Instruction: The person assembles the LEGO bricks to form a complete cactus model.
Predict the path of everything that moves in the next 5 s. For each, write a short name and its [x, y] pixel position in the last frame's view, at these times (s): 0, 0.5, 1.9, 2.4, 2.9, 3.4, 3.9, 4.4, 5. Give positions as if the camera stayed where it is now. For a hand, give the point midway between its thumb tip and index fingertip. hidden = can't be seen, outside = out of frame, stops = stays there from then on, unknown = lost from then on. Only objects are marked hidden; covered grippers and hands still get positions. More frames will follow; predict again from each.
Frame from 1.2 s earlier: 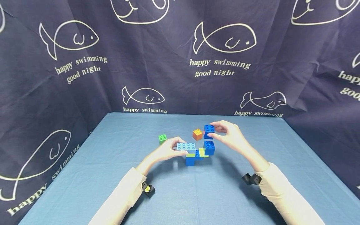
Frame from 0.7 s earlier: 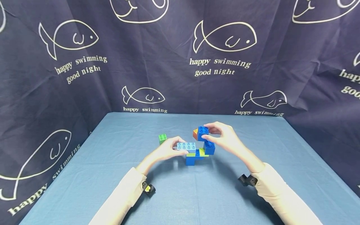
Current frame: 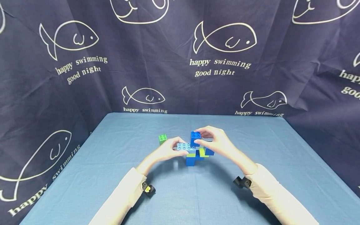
right hand: [199, 137] [196, 139] [194, 142] [195, 142] [195, 143] [195, 143] [196, 142] [201, 138] [205, 130]

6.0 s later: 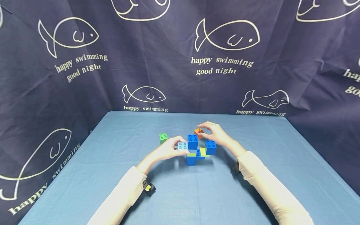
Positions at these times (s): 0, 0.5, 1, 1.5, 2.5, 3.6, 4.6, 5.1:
yellow-orange square LEGO brick: [198, 133] [199, 133] [201, 135] [202, 137] [205, 136] [209, 131] stops
right hand: [202, 131] [201, 132] [202, 133] [204, 136] [207, 136] [211, 130] [211, 128] [210, 127]

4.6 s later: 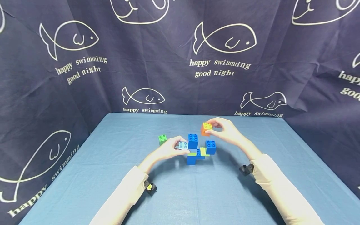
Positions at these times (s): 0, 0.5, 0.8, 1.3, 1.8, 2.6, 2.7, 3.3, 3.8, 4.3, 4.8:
yellow-orange square LEGO brick: [206, 129] [205, 129] [203, 128] [202, 128] [198, 130] [195, 132] stops
right hand: [210, 129] [208, 128] [206, 127] [205, 127] [201, 129] [197, 132] stops

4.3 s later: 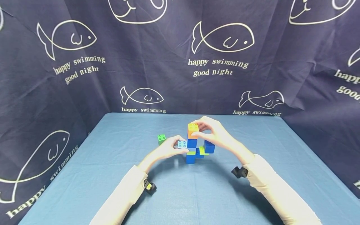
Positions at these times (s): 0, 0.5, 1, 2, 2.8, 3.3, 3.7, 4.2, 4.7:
left hand: [190, 149] [190, 149] [190, 149] [190, 149] [190, 149] [191, 149] [189, 145] [182, 137] [177, 133]

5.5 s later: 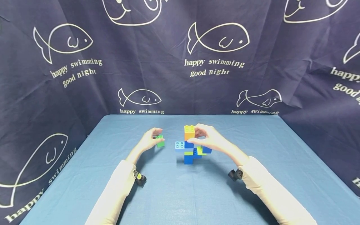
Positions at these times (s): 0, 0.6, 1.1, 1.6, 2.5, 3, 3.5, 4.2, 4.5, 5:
green square LEGO brick: [160, 141] [160, 141] [161, 140] [163, 140] [169, 137] [170, 134] [173, 134] [176, 137] stops
left hand: [166, 135] [164, 139] [165, 140] [166, 139] [174, 136] [174, 132] [178, 134] [181, 137] stops

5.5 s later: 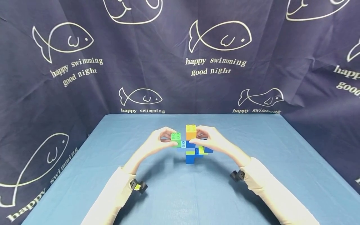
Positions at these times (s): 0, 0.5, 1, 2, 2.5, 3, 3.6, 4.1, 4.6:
blue square LEGO brick: [191, 144] [191, 144] [190, 144] [190, 143] [189, 141] [189, 137] [189, 134] stops
yellow-orange square LEGO brick: [191, 132] [191, 132] [191, 132] [190, 132] [189, 129] [190, 125] [190, 123] stops
green square LEGO brick: [176, 139] [176, 140] [176, 140] [176, 140] [175, 138] [176, 134] stops
left hand: [180, 139] [181, 140] [181, 140] [180, 140] [180, 137] [180, 132] [181, 134] stops
right hand: [193, 139] [193, 139] [193, 139] [195, 140] [202, 140] [208, 144] stops

